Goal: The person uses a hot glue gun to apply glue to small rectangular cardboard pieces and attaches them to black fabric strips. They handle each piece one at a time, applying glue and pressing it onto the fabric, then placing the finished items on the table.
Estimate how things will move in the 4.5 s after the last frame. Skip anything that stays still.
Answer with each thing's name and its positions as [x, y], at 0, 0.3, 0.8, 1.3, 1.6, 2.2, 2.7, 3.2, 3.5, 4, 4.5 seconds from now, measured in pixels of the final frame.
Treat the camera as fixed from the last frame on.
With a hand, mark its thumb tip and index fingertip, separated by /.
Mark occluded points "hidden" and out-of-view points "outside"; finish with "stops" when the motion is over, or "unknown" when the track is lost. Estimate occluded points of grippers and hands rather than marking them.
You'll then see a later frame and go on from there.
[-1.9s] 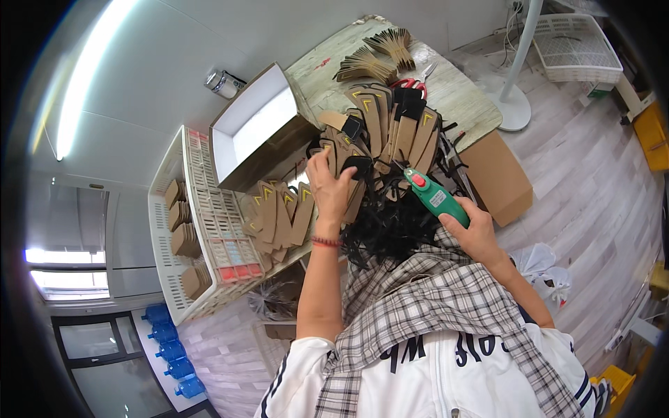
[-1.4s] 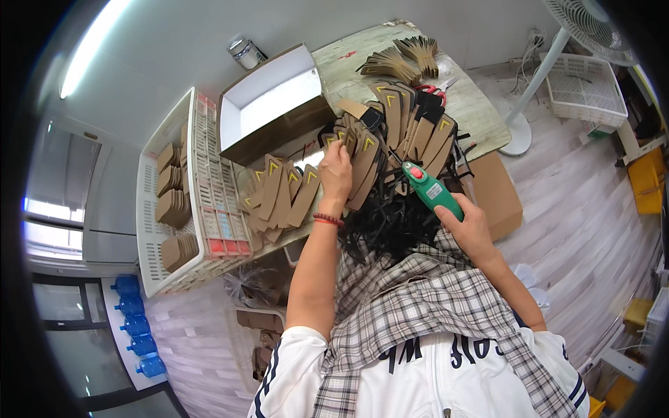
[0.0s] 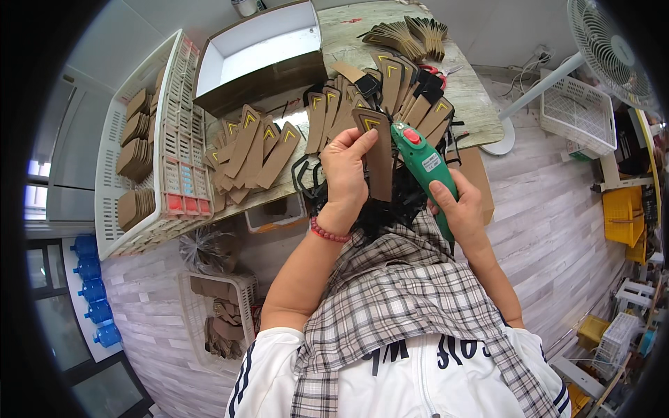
tan strip with yellow chevron: [377, 153] [362, 136] [353, 150] [275, 161] stops
tan strip with yellow chevron: hidden hidden [359, 112] [355, 119] [361, 119] [360, 134] [386, 145] [382, 157] [369, 140] [373, 154] [360, 147]
left hand: [371, 131]/[373, 129] [357, 126]/[362, 120] [345, 137]/[349, 134] [353, 120]/[341, 110] [362, 120]/[353, 111] [344, 107]/[341, 108] [367, 118]/[364, 120] [373, 129]/[371, 128] [366, 124]/[366, 117] [376, 136]/[377, 132] [367, 134]/[368, 133]

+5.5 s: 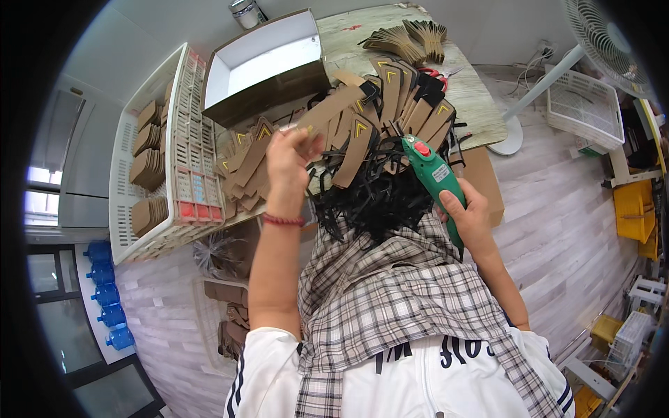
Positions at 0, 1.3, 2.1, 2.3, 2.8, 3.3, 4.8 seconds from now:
green electric hand tool: [435, 176] [420, 192] [423, 179] [424, 180] [421, 178] [428, 175] hidden
tan strip with yellow chevron: [326, 111] [334, 121] [270, 164] stops
tan strip with yellow chevron: [353, 153] [353, 153] [353, 153] [361, 135] [353, 145] [386, 152] [373, 166]
left hand: [308, 130]/[303, 125] [360, 148]/[349, 145] [326, 143]/[319, 142] [362, 137]/[348, 130] [342, 120]/[342, 119] [369, 129]/[368, 128] [375, 150]/[379, 152]
right hand: [441, 193]/[438, 187] [427, 211]/[429, 205] [428, 196]/[429, 194] [430, 197]/[432, 195] [428, 195]/[430, 194] [433, 193]/[433, 192] unknown

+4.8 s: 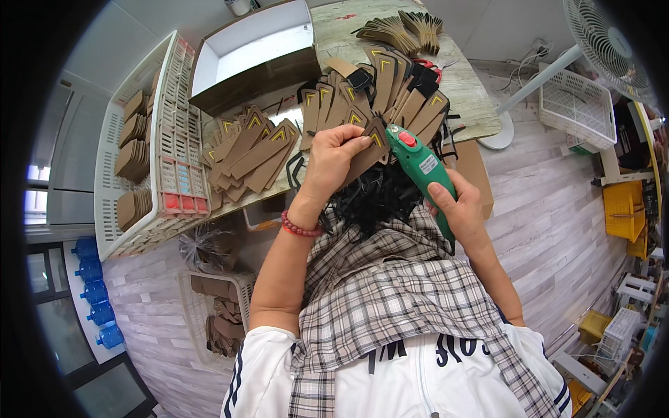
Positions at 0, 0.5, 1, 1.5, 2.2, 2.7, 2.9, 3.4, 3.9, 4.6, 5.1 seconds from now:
green electric hand tool: hidden [423, 167] [413, 179] [414, 178] [417, 182] [409, 175] [404, 169] [420, 173] [412, 170] [419, 166] [421, 167]
tan strip with yellow chevron: [365, 155] [309, 108] [314, 123] [316, 128] [322, 113] [327, 120] [322, 127] [250, 158] stops
tan strip with yellow chevron: hidden hidden hidden hidden hidden hidden hidden [360, 126] [350, 139] [382, 150] [364, 156]
left hand: [367, 139]/[371, 141] [286, 123]/[288, 119] [350, 139]/[347, 132] [355, 140]/[352, 133] [357, 145]/[352, 137] [365, 156]/[361, 148] [356, 156]/[352, 147] [359, 129]/[348, 122] [335, 110]/[333, 109] [363, 125]/[363, 125] [359, 126]/[363, 122]

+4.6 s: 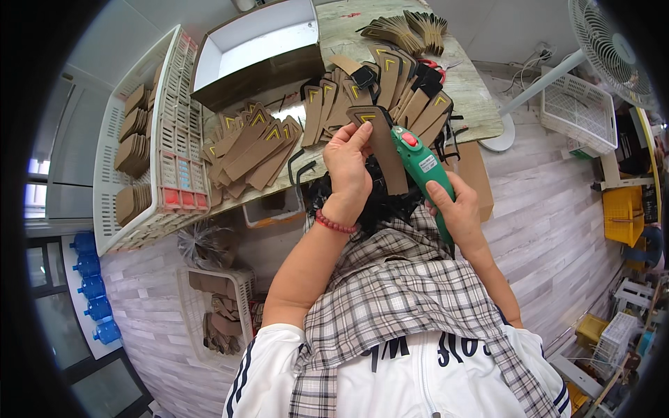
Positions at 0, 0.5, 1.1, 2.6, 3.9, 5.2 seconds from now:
green electric hand tool: [422, 166] [424, 167] [426, 165] [418, 182] [420, 176] [419, 157]
tan strip with yellow chevron: [385, 149] [367, 155] [369, 154] [330, 112] [254, 152] [254, 152]
tan strip with yellow chevron: [311, 115] [311, 115] [311, 115] hidden [315, 97] [383, 143]
left hand: [366, 124]/[367, 124] [362, 124]/[367, 121] [373, 134]/[377, 135] [359, 142]/[359, 138] [323, 101]/[301, 96] [364, 115]/[363, 118]
right hand: [428, 183]/[428, 185] [431, 184]/[430, 184] [434, 184]/[433, 182] [426, 203]/[429, 195] [426, 191]/[426, 191] [424, 173]/[425, 174]

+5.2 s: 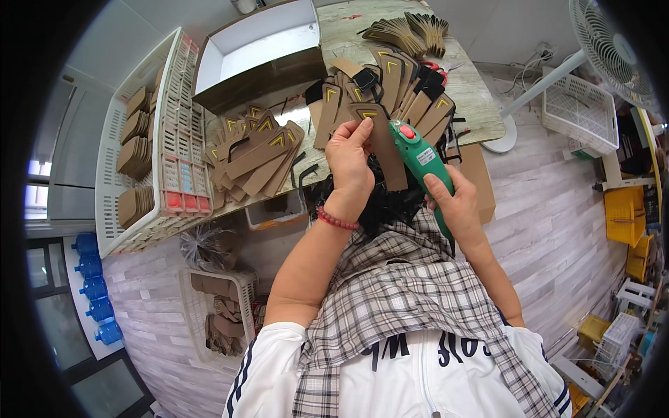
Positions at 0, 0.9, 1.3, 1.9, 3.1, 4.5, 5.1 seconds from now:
tan strip with yellow chevron: [385, 146] [369, 139] [370, 153] [269, 157] [269, 157] [269, 157] hidden
tan strip with yellow chevron: [326, 116] [326, 116] [326, 116] [330, 95] [387, 146] [369, 148] [288, 129]
left hand: [366, 118]/[366, 121] [367, 123]/[369, 120] [367, 136]/[370, 134] [337, 102]/[319, 95] [369, 123]/[368, 125] [366, 135]/[369, 132] [295, 114]/[295, 107]

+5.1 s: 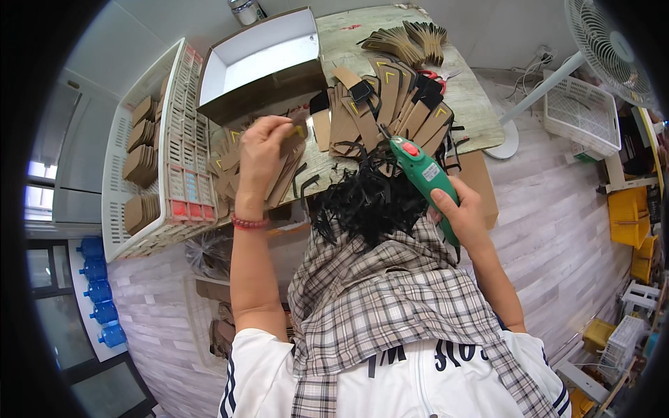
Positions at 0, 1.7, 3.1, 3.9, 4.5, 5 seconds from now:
tan strip with yellow chevron: [287, 143] [259, 157] [259, 157] hidden hidden hidden
tan strip with yellow chevron and black patch: hidden [385, 160] [365, 164] [329, 162] [272, 165] [272, 165]
tan strip with yellow chevron: hidden [358, 117] [358, 117] [358, 117] [362, 113] [376, 128]
left hand: [295, 127]/[294, 120] [368, 133]/[369, 132] [372, 148]/[374, 148] [334, 145]/[330, 143] [358, 104]/[343, 106] [358, 109]/[353, 107]

